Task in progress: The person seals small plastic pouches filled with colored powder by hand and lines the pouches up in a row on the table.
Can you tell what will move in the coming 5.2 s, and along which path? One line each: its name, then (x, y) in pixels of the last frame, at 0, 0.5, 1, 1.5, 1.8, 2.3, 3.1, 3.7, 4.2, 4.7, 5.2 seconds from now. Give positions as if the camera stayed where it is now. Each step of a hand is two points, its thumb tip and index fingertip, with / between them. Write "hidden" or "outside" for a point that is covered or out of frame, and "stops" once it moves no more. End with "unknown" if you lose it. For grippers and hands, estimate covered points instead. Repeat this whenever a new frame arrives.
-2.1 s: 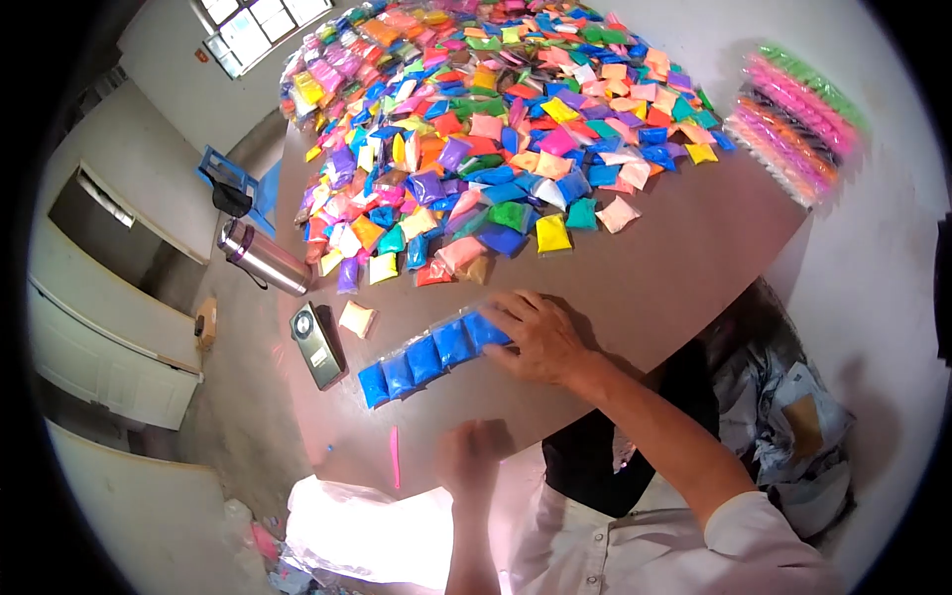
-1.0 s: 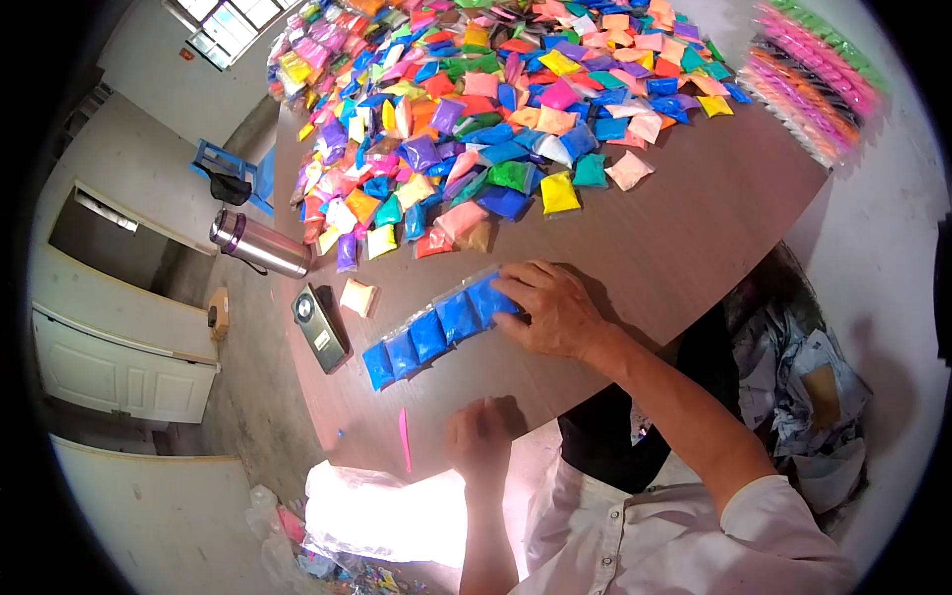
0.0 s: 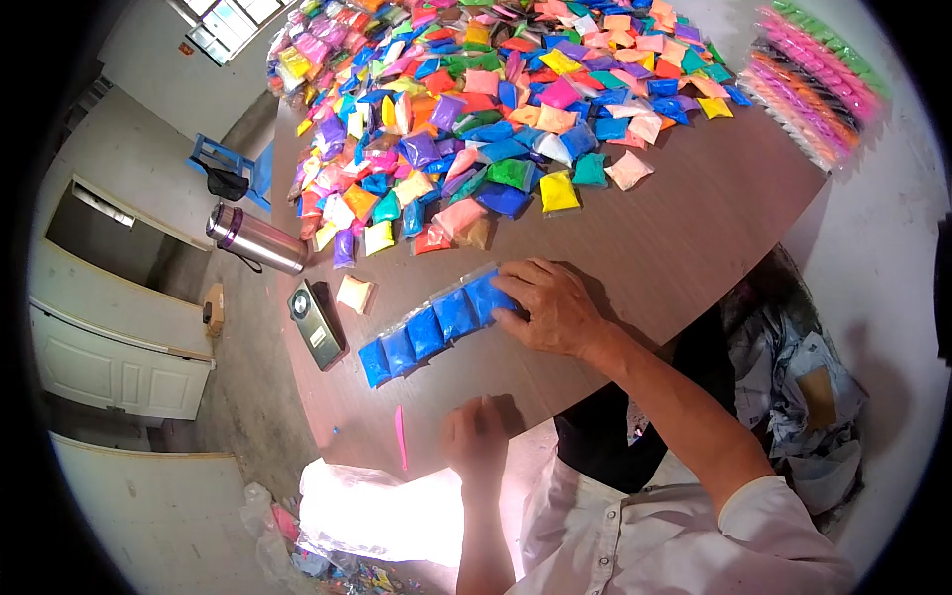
blue powder pouch: hidden hidden hidden hidden hidden hidden (545, 307) (526, 390) (532, 410) (524, 404) (524, 395)
left hand: (483, 398)/(481, 404) (483, 402)/(482, 404) (482, 402)/(479, 407) (485, 404)/(480, 409) (485, 402)/(479, 408) (484, 403)/(478, 409) (501, 400)/(490, 391) (512, 401)/(514, 397) (509, 397)/(512, 396) (514, 396)/(516, 402) (518, 396)/(521, 388)
right hand: (504, 311)/(501, 284) (504, 304)/(502, 281) (510, 261)/(507, 249) (540, 232)/(538, 223) (547, 213)/(550, 204) (531, 181)/(543, 172) (561, 331)/(564, 308) (536, 373)/(534, 367) (531, 390)/(530, 386) (532, 391)/(529, 382) (535, 388)/(530, 373)

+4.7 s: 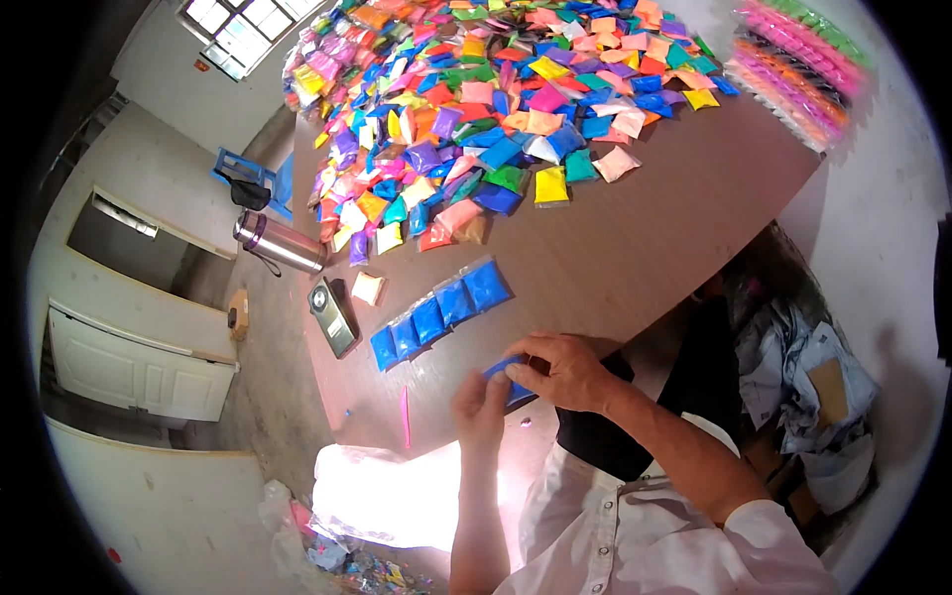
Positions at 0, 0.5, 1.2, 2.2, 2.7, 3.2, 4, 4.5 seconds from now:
blue powder pouch: (510, 379) (511, 371) (507, 357) (512, 366) (515, 374) (505, 375) (565, 335) (598, 278)
left hand: (502, 373)/(506, 379) (505, 372)/(510, 366) (508, 371)/(506, 368) (501, 368)/(503, 363) (503, 365)/(507, 367) (480, 361)/(486, 358) (540, 328)/(541, 324) (598, 243)/(599, 248)
right hand: (515, 365)/(514, 359) (518, 363)/(515, 350) (518, 361)/(514, 339) (519, 366)/(519, 353) (513, 362)/(518, 350) (515, 364)/(522, 356) (557, 346)/(551, 318) (596, 279)/(610, 282)

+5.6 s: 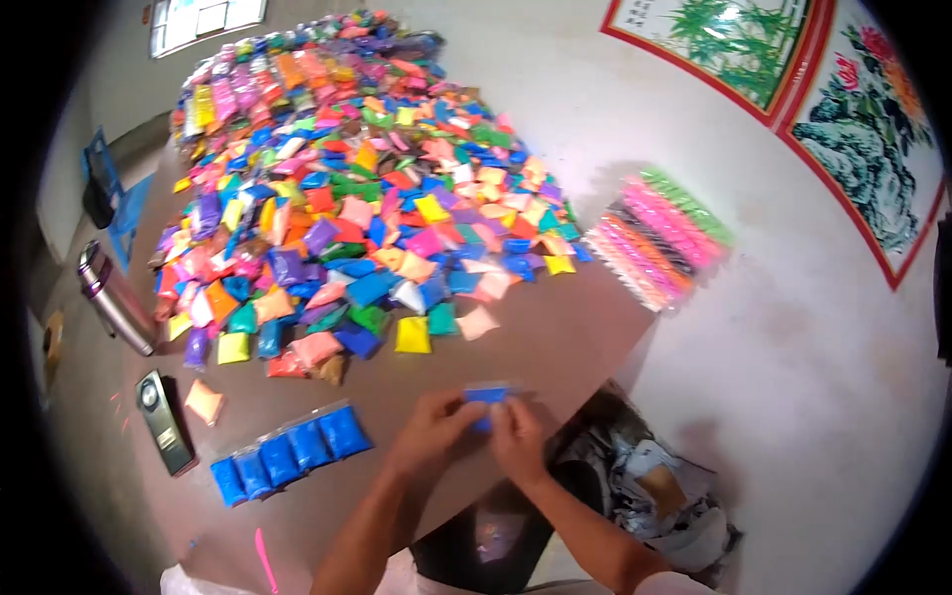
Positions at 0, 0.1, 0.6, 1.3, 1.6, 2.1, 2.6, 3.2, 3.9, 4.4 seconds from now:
left hand: (485, 404)/(493, 404) (477, 403)/(482, 399) (481, 406)/(482, 395) (484, 411)/(481, 399) (474, 406)/(476, 400) (470, 398)/(471, 394) stops
right hand: (494, 410)/(490, 406) (493, 404)/(490, 397) (489, 389)/(487, 386) (489, 395)/(485, 391) (488, 393)/(487, 388) (487, 395)/(481, 393) (486, 395)/(480, 389) (488, 396)/(483, 391) (477, 400)/(473, 391) (485, 396)/(483, 386)

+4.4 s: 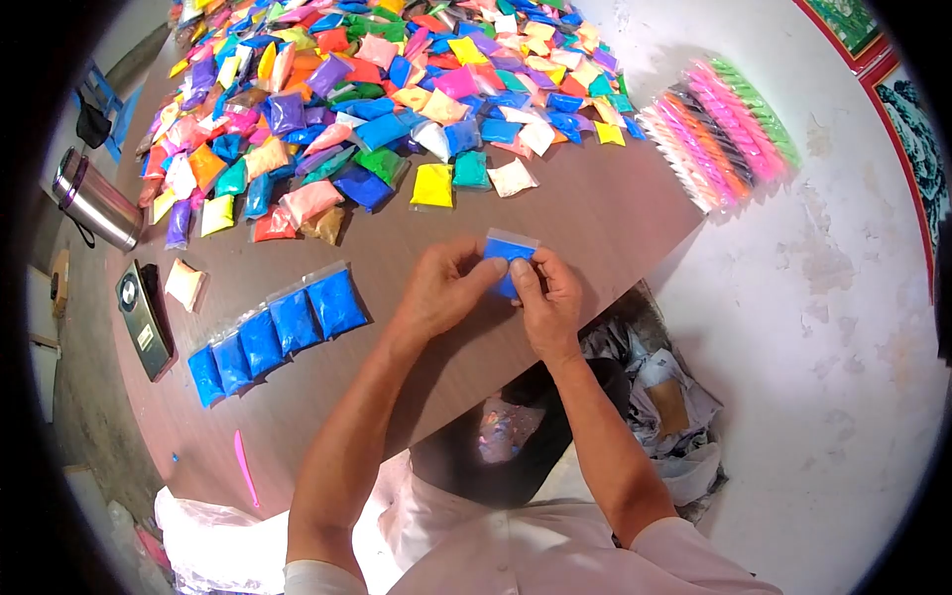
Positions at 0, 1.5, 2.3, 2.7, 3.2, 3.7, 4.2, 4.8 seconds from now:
blue powder pouch: (507, 263) (509, 261) (508, 268) (507, 271) (502, 283) (505, 276) (521, 289) (565, 432)
left hand: (503, 265)/(506, 260) (507, 282)/(499, 267) (505, 267)/(503, 264) (501, 264)/(503, 260) (496, 259)/(499, 259) (502, 268)/(505, 267) (514, 309)/(512, 299) (553, 453)/(542, 434)
right hand: (517, 266)/(514, 254) (522, 265)/(519, 253) (520, 265)/(515, 255) (520, 265)/(515, 258) (517, 269)/(513, 263) (527, 263)/(521, 259) (547, 294)/(547, 276) (585, 433)/(564, 423)

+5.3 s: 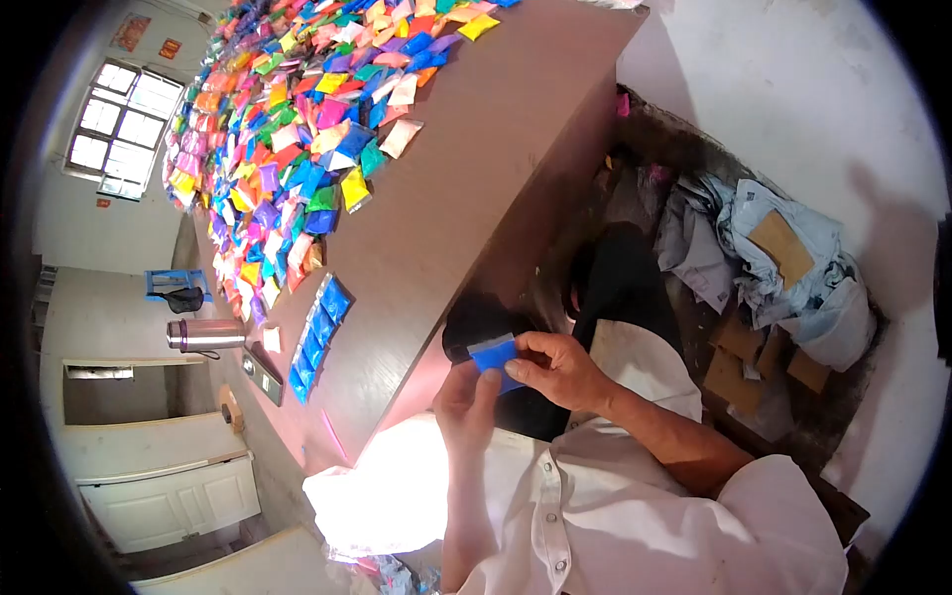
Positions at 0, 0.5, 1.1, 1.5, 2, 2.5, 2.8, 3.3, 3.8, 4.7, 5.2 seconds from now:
blue powder pouch: (495, 363) (505, 371) (496, 373) (496, 380) (503, 388) (502, 385) (506, 385) (526, 358) (552, 272) (455, 280) (406, 316)
left hand: (492, 368)/(492, 363) (495, 367)/(497, 367) (480, 367)/(482, 365) (488, 373)/(488, 370) (489, 378)/(490, 373) (500, 380)/(497, 377) (492, 377)/(493, 379) (496, 335)/(502, 347) (525, 263)/(514, 267) (480, 301)/(481, 286) (397, 314)/(411, 332)
right hand: (511, 367)/(504, 361) (512, 369)/(511, 364) (504, 374)/(501, 367) (507, 391)/(508, 379) (506, 398)/(509, 383) (511, 399)/(516, 384) (515, 397)/(516, 382) (541, 358)/(534, 350) (578, 276)/(566, 261) (475, 274)/(473, 273) (409, 303)/(419, 301)

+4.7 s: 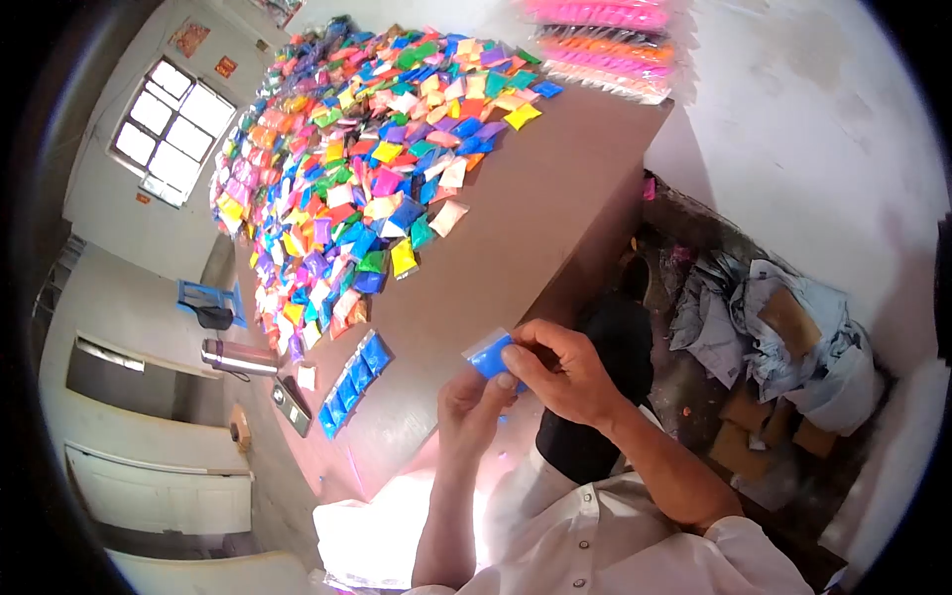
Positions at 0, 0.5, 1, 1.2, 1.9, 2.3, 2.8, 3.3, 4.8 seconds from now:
blue powder pouch: (492, 357) (446, 379) (440, 388) (440, 392) (460, 303) (465, 313) (464, 317) (442, 324) (377, 338)
left hand: (511, 375)/(511, 362) (438, 376)/(448, 392) (425, 376)/(435, 386) (419, 376)/(432, 387) (428, 353)/(414, 336) (423, 381)/(408, 364) (423, 376)/(401, 358) (465, 411)/(448, 391) (532, 399)/(544, 381)
right hand: (510, 355)/(508, 353) (451, 369)/(458, 368) (434, 368)/(442, 370) (429, 372)/(440, 374) (457, 282)/(466, 286) (462, 290)/(474, 298) (462, 295)/(472, 304) (439, 303)/(449, 309) (388, 354)/(372, 337)

